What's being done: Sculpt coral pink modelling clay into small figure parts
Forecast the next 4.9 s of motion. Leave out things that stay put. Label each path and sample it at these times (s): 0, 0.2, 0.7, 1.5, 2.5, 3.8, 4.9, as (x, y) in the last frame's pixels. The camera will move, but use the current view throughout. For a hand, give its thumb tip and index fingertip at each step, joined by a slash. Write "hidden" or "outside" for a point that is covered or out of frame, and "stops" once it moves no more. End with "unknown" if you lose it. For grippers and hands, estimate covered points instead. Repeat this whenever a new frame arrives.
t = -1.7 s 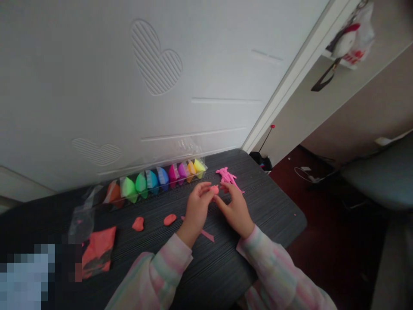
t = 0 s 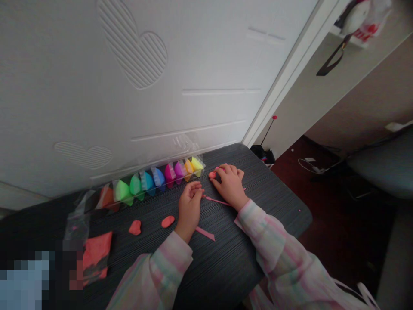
left hand: (201, 188)/(200, 184) (202, 189)/(201, 185) (199, 187)/(197, 184) (214, 189)/(219, 182) (216, 178)/(211, 167) (214, 178)/(213, 174) (214, 180)/(213, 175)
right hand: (212, 178)/(214, 172) (212, 179)/(213, 173) (196, 201)/(192, 194) (179, 247)/(169, 242) (184, 239)/(174, 236) (184, 237)/(174, 232) (184, 237)/(175, 232)

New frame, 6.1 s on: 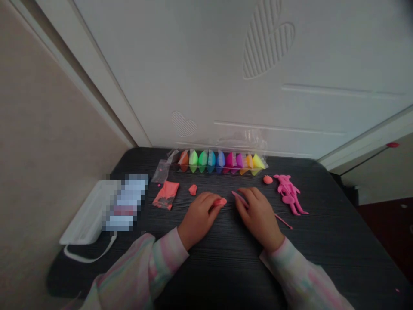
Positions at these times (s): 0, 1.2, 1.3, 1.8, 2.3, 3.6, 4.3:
oval coral clay lump: (221, 202) (218, 198) (216, 197) (207, 195) (211, 198) (214, 198) (203, 201)
pink plastic sculpting knife: (241, 198) (251, 201) stops
left hand: (221, 204)/(223, 202) (216, 194)/(219, 189) (219, 199)/(220, 190) (212, 193)/(212, 191) (216, 200)/(220, 188) (216, 198)/(212, 197) (207, 186)/(216, 189)
right hand: (237, 198)/(235, 193) (215, 203)/(214, 193) (213, 207)/(210, 196) (229, 190)/(226, 187) (209, 209)/(209, 193) (215, 203)/(217, 198) (203, 210)/(200, 204)

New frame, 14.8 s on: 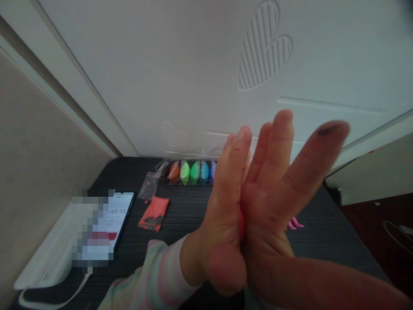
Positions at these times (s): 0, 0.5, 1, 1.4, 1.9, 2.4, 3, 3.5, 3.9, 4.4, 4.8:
oval coral clay lump: (226, 211) (217, 205) (200, 186) (228, 174) (240, 182) (240, 186) (238, 181) (237, 179) (233, 180) (235, 180) (240, 180)

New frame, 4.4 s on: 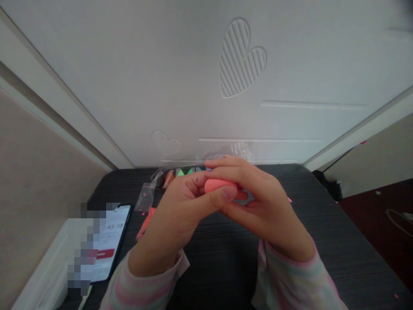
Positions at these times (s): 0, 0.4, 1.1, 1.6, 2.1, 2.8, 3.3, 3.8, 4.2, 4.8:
oval coral clay lump: (221, 188) (226, 187) (247, 210) (228, 183) (221, 178) (220, 180) (237, 192) (228, 189) (228, 192) (236, 201)
left hand: (236, 189)/(247, 187) (226, 183)/(239, 189) (232, 199)/(281, 222) (215, 177)/(249, 174) (231, 190)/(233, 158) (225, 181)/(229, 156) (237, 185)/(248, 179) (236, 190)/(245, 189) (240, 191)/(252, 191) (253, 210)/(254, 222)
right hand: (214, 198)/(204, 180) (217, 200)/(211, 175) (229, 240)/(223, 192) (261, 210)/(273, 144) (337, 161)/(324, 141) unknown

